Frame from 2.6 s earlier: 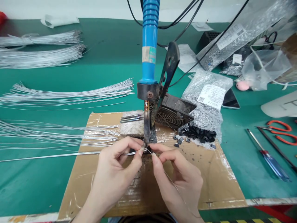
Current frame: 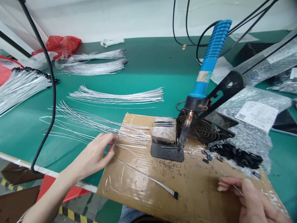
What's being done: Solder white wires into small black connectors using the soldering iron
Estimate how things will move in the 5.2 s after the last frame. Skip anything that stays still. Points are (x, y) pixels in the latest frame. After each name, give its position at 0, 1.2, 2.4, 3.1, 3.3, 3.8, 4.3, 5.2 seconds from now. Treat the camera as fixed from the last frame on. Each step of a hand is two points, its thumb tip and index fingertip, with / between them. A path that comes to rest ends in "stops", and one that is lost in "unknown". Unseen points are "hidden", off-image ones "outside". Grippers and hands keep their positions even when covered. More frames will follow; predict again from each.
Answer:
white wire pair: (104, 143) (96, 141) (112, 153) (113, 151) (112, 151) (116, 152) (119, 152) (123, 152)
small black connector: hidden hidden hidden (204, 165) (204, 165) (203, 161) (206, 165) (185, 174)
thin silver solder wire: (239, 191) (222, 213) (210, 194) (225, 199) (220, 190) (229, 195) (235, 202) (220, 200)
left hand: (113, 146)/(118, 143) (137, 164)/(141, 171) (163, 180)/(165, 184) (165, 177)/(166, 185) (167, 179)/(168, 187) (167, 174)/(165, 183) (169, 171)/(167, 179) (170, 170)/(169, 179)
right hand: (239, 183)/(226, 182) (205, 177)/(193, 185) (188, 173)/(184, 177) (227, 177)/(198, 174) (231, 179)/(215, 197) (203, 163)/(205, 165) (205, 165)/(208, 165) (189, 173)/(185, 171)

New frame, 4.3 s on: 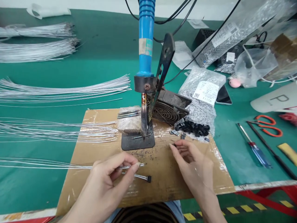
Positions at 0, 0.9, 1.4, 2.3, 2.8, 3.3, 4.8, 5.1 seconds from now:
white wire pair: (67, 164) (72, 163) (74, 160) (74, 160) (73, 159) (72, 155) (75, 147) (74, 148)
small black connector: (173, 145) (152, 161) (146, 161) (145, 161) (147, 158) (146, 150) (145, 142) (145, 142)
thin silver solder wire: (193, 168) (179, 174) (175, 174) (173, 176) (175, 177) (169, 167) (168, 161) (168, 161)
left hand: (137, 163)/(137, 171) (138, 163)/(138, 171) (142, 160)/(144, 170) (143, 161)/(143, 171) (140, 158)/(140, 167) (139, 150)/(140, 157) (140, 140)/(141, 146) (138, 142)/(140, 148)
right hand: (171, 145)/(174, 144) (155, 159)/(152, 158) (149, 160)/(146, 159) (148, 161)/(145, 158) (169, 156)/(159, 143) (161, 154)/(162, 168) (154, 151)/(163, 159) (154, 151)/(162, 160)

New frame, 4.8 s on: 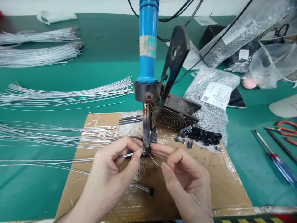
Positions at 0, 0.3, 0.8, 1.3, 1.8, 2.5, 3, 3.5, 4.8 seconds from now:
white wire pair: (69, 161) (68, 162) (66, 162) (66, 162) (66, 162) (64, 163) stops
thin silver solder wire: (174, 178) (174, 179) (173, 179) (172, 181) (170, 187) stops
right hand: (158, 165)/(168, 176) (157, 165)/(167, 177) (158, 167)/(166, 179) (158, 168)/(165, 181) (157, 171)/(161, 180) stops

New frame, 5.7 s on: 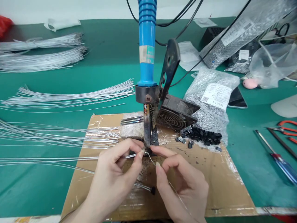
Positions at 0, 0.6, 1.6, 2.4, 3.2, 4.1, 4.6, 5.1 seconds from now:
white wire pair: (70, 159) (69, 159) (66, 160) (67, 159) (66, 162) (44, 176) stops
white wire pair: hidden hidden hidden hidden hidden hidden (43, 143) (35, 161)
small black connector: (149, 153) (149, 153) (149, 153) (149, 153) (149, 155) (154, 197) stops
thin silver solder wire: (169, 182) (168, 181) (167, 179) (168, 178) (179, 176) (210, 175) (210, 175) (211, 178)
left hand: (141, 153)/(144, 159) (141, 153)/(144, 159) (141, 154)/(144, 159) (141, 154)/(145, 161) (139, 156)/(143, 162) (100, 158)/(105, 152) (104, 152)/(109, 150) (103, 160)/(109, 160)
right hand: (158, 168)/(162, 178) (157, 166)/(160, 177) (157, 167)/(158, 175) (156, 167)/(158, 174) (166, 161)/(169, 169) (196, 158)/(201, 165) (193, 159)/(198, 164) (195, 160)/(200, 166)

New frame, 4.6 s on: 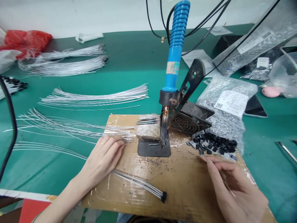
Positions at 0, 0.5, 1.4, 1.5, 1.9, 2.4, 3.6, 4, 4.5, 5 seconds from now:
white wire pair: (77, 133) (74, 146) (82, 151) (83, 153) (88, 160) (94, 161) (99, 161) (101, 160) (102, 158) (102, 158)
small black connector: hidden hidden hidden hidden hidden hidden (194, 158) (176, 166) (164, 169) (162, 170)
thin silver solder wire: (225, 181) (225, 183) (224, 182) (227, 185) (230, 185) (232, 183) (226, 187) (207, 187) (196, 190) (195, 189)
left hand: (120, 147)/(125, 146) (121, 153)/(127, 153) (136, 189)/(140, 198) unknown
right hand: (206, 163)/(211, 169) (208, 163)/(214, 170) (207, 164)/(212, 169) (208, 164)/(213, 168) (221, 167)/(208, 168) (235, 170)/(210, 166) (197, 162)/(197, 158) (179, 166)/(176, 163) (167, 169)/(164, 168) (166, 169)/(163, 168)

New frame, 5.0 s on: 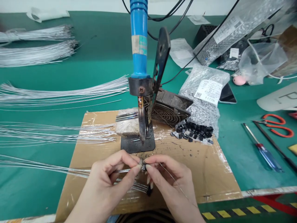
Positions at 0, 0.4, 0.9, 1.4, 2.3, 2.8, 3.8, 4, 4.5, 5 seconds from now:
white wire pair: (67, 168) (68, 165) (67, 166) (67, 167) (66, 161) (65, 156) (64, 154) stops
small black connector: (144, 167) (144, 167) (145, 167) (145, 167) (144, 152) (144, 147) stops
thin silver solder wire: (175, 181) (175, 181) (175, 179) (175, 179) (169, 174) (169, 170) (169, 169) (169, 169) (170, 170) (167, 172)
left hand: (140, 165)/(139, 173) (140, 167)/(137, 174) (141, 167)/(140, 175) (142, 165)/(138, 174) (140, 152)/(137, 158) (140, 145)/(137, 149) stops
right hand: (147, 166)/(145, 165) (147, 165)/(145, 166) (148, 165)/(146, 166) (148, 165)/(146, 166) (159, 158)/(161, 170) (154, 156)/(159, 164) stops

